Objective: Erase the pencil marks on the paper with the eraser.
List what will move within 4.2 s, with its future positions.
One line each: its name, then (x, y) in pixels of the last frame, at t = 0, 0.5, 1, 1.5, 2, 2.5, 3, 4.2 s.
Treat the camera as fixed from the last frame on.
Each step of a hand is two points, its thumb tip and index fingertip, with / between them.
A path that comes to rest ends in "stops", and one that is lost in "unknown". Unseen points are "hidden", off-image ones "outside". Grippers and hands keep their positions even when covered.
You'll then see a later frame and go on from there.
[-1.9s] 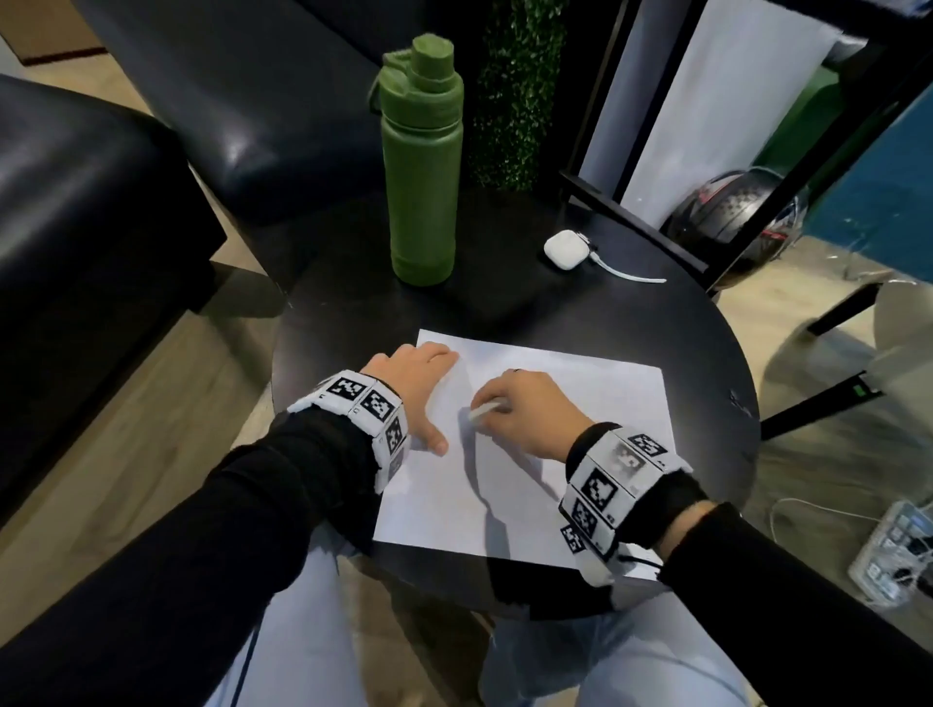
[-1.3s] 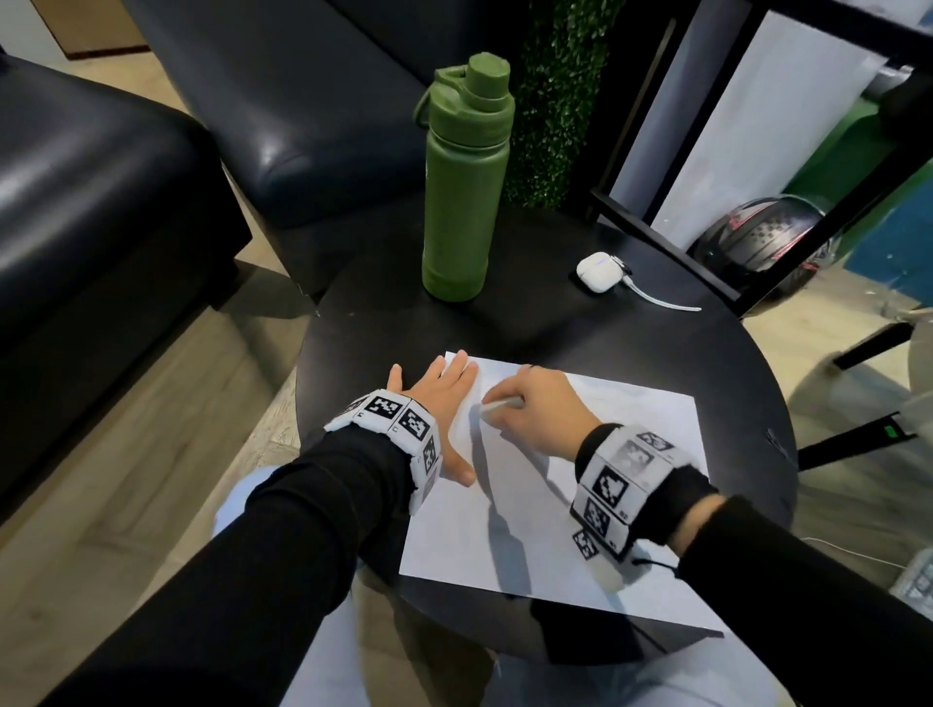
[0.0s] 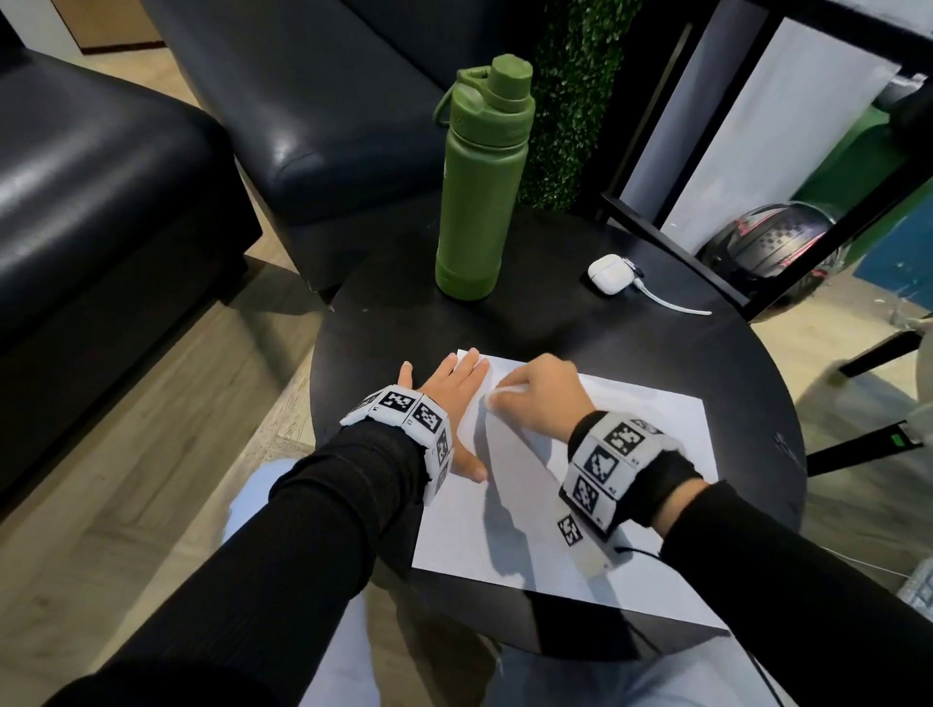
small white eraser: (507, 389) (501, 380) (520, 371) (498, 401) (495, 419) (506, 387) (520, 390) (523, 400)
right hand: (498, 389)/(492, 392) (495, 376)/(493, 386) (510, 368)/(506, 375) (496, 398)/(488, 402) (488, 411)/(486, 413) (501, 375)/(498, 380) (514, 388)/(511, 391) (523, 396)/(520, 399)

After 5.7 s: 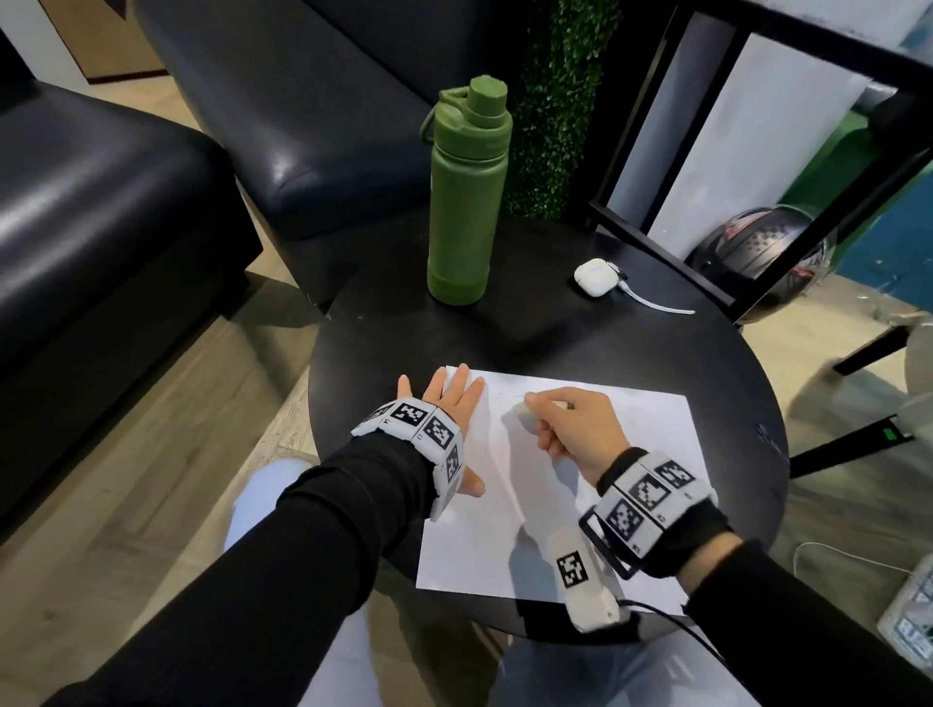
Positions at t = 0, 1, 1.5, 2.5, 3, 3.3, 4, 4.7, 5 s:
small white eraser: (536, 407) (547, 405) (522, 435) (529, 392) (516, 391) (520, 434) (552, 405) (561, 400) (562, 410)
left hand: (478, 485)/(477, 378) (509, 485)/(490, 375) (500, 473)/(489, 370) (505, 475)/(486, 370) (516, 481)/(486, 367) (503, 475)/(494, 370) (510, 479)/(495, 372) (510, 481)/(504, 377) (510, 481)/(504, 377)
right hand: (528, 395)/(527, 406) (536, 403)/(535, 410) (500, 437)/(502, 440) (512, 390)/(512, 396) (498, 386)/(502, 391) (500, 441)/(504, 443) (532, 402)/(534, 405) (547, 394)/(552, 394) (539, 408)/(544, 407)

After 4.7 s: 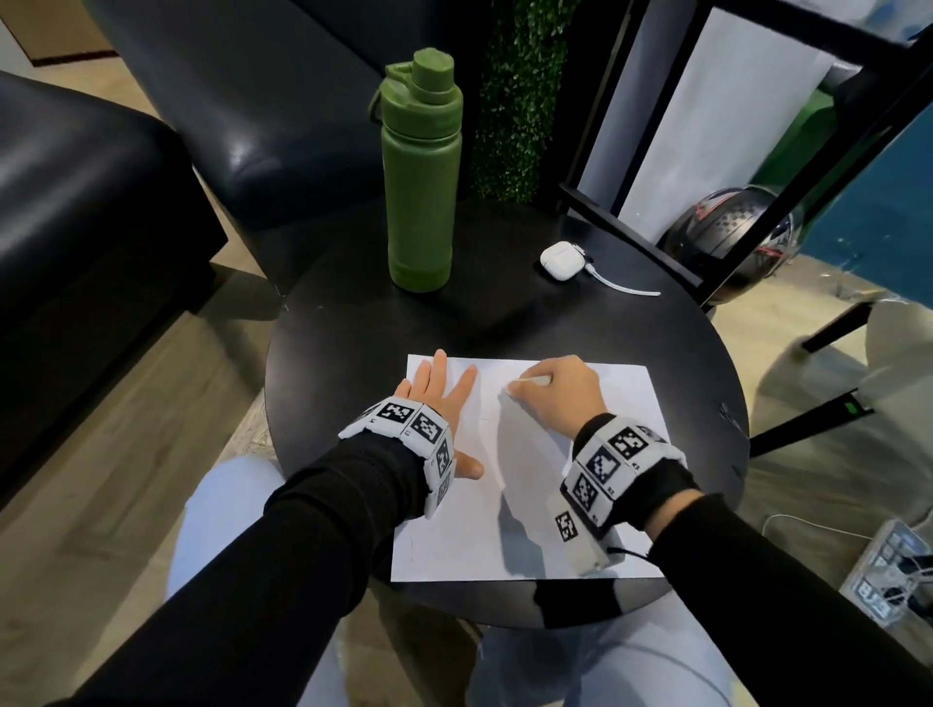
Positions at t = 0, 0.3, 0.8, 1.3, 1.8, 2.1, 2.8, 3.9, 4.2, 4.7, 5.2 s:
small white eraser: (526, 383) (526, 394) (514, 408) (491, 402) (516, 369) (513, 370) (497, 368) (523, 376) (491, 431) (492, 376) (486, 361)
left hand: (476, 467)/(470, 363) (476, 467)/(470, 363) (473, 465)/(469, 363) (469, 456)/(467, 359) (478, 467)/(460, 361) (478, 462)/(452, 355) stops
right hand: (511, 379)/(517, 378) (503, 393)/(509, 392) (496, 404)/(499, 403) (474, 403)/(473, 408) (499, 363)/(505, 367) (492, 367)/(496, 371) (489, 357)/(498, 368) (505, 370)/(512, 371) (466, 434)/(471, 433) (472, 379)/(478, 373) (467, 363)/(473, 357)

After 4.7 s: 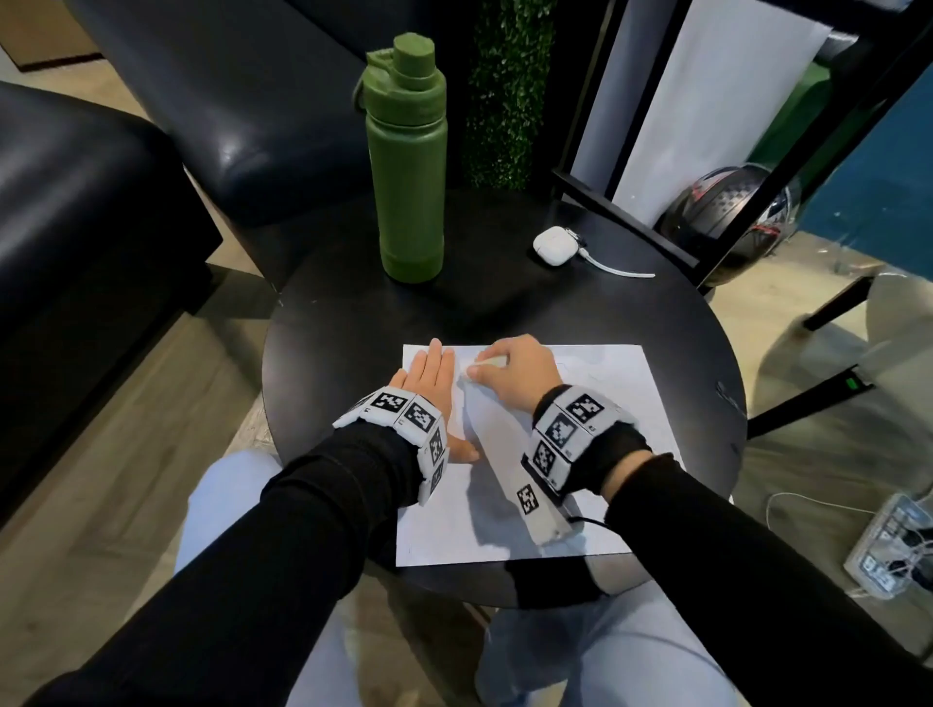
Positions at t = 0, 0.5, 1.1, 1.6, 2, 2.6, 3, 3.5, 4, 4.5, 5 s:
small white eraser: (488, 363) (481, 349) (533, 349) (581, 375) (540, 365) (549, 360) (529, 367) (519, 370) (524, 377) (537, 395) (529, 385)
left hand: (479, 450)/(448, 343) (486, 449)/(449, 341) (478, 456)/(452, 348) (511, 426)/(491, 343) (521, 436)/(507, 346) (519, 438)/(508, 347) (512, 436)/(505, 344) (516, 438)/(507, 346) (522, 438)/(507, 345) (520, 436)/(508, 347) (518, 435)/(518, 350)
right hand: (468, 367)/(474, 361) (463, 352)/(469, 345) (514, 350)/(519, 348) (563, 389)/(567, 391) (537, 362)/(527, 361) (552, 358)/(539, 358) (534, 365)/(521, 362) (535, 375)/(510, 368) (537, 382)/(517, 381) (543, 396)/(534, 399) (543, 388)/(529, 391)

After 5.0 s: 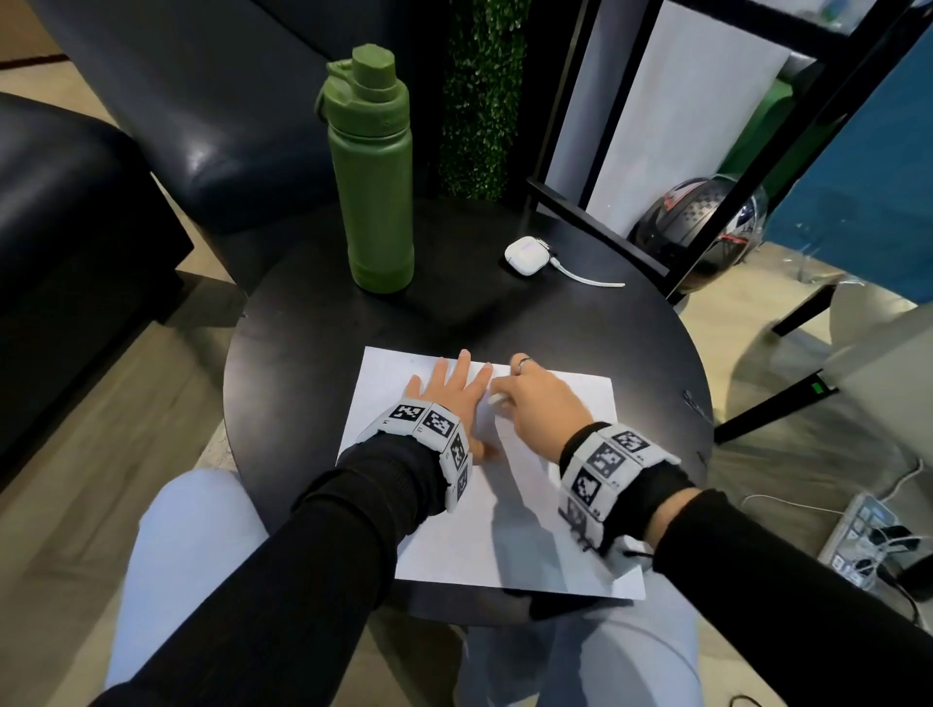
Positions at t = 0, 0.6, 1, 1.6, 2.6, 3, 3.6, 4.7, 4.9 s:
small white eraser: (497, 398) (510, 392) (491, 404) (538, 387) (519, 381) (531, 377) (506, 384) (556, 387) (518, 400)
right hand: (511, 401)/(498, 404) (510, 395)/(507, 409) (492, 404)/(490, 415) (543, 388)/(538, 399) (521, 380)/(516, 383) (533, 379)/(530, 388) (517, 381)/(508, 388) (565, 390)/(559, 396) (524, 398)/(518, 406)

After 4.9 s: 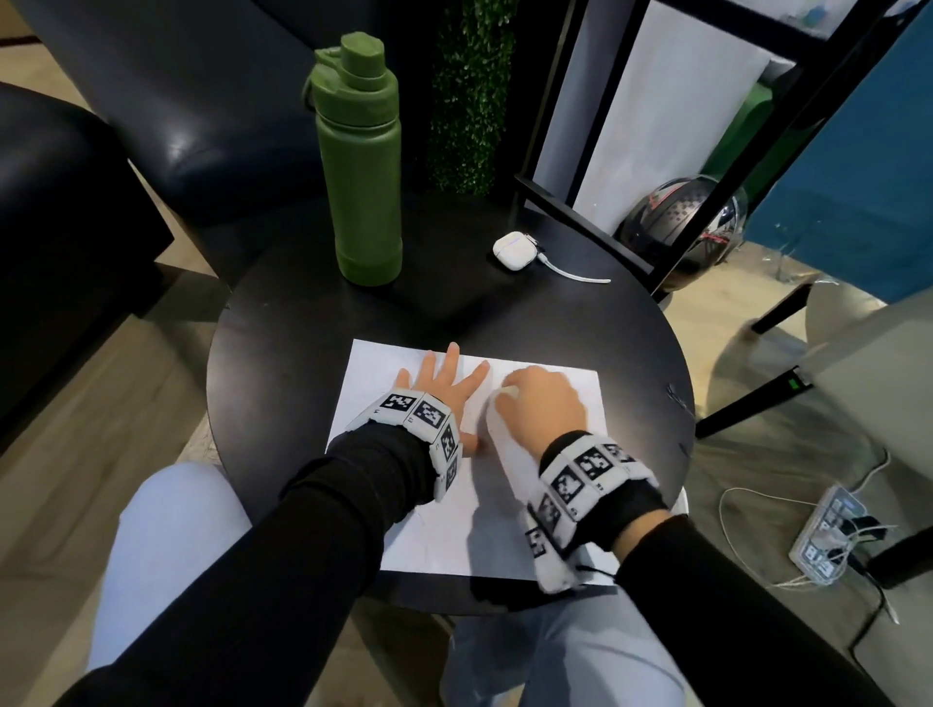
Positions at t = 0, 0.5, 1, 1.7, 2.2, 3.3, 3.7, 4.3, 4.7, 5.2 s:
small white eraser: (506, 392) (519, 390) (517, 385) (516, 391) (505, 410) (525, 409) (519, 414) (544, 407) (545, 407) (518, 405)
left hand: (477, 442)/(484, 361) (480, 444)/(484, 360) (485, 444)/(484, 360) (484, 447)/(483, 360) (481, 452)/(483, 362) (496, 451)/(491, 361) stops
right hand: (513, 390)/(506, 398) (524, 390)/(513, 404) (520, 387)/(506, 400) (519, 392)/(507, 405) (507, 406)/(494, 421) (528, 403)/(516, 406) (522, 411)/(522, 427) (544, 407)/(537, 411) (547, 402)/(549, 395) (519, 404)/(517, 401)

